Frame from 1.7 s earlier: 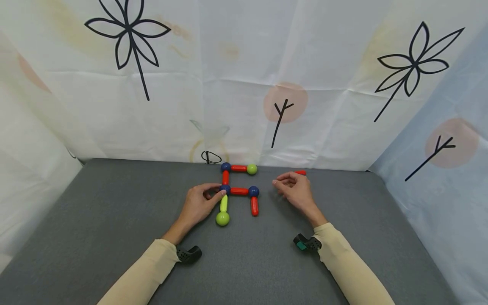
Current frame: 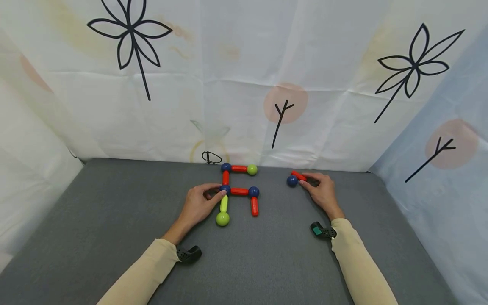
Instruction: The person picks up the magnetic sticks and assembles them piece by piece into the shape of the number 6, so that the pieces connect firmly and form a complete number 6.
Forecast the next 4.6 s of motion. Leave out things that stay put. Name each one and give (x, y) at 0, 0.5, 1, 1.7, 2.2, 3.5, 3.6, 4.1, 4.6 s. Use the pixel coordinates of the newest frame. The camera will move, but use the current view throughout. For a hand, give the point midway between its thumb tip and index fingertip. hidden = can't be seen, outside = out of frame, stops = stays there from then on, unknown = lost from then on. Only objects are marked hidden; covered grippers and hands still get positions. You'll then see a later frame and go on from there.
red magnetic stick: (299, 176) (302, 170) (274, 180) (245, 214) (239, 219) stops
right hand: (302, 178) (305, 173) (276, 183) (246, 216) (240, 221) (250, 209) (256, 201) (288, 180) (294, 180)

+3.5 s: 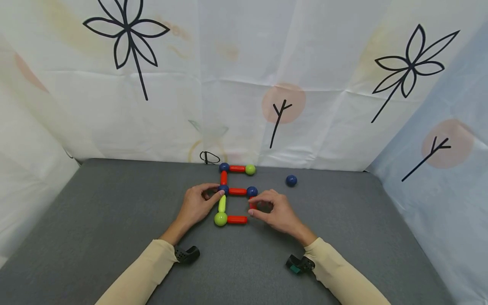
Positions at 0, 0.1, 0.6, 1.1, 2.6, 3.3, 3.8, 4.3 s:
blue magnetic ball: (291, 180) (291, 180) (291, 180) (291, 181) (255, 223) stops
right hand: (248, 209) (254, 201) (286, 179) (292, 180) (253, 225) (257, 207) (251, 191) (250, 192)

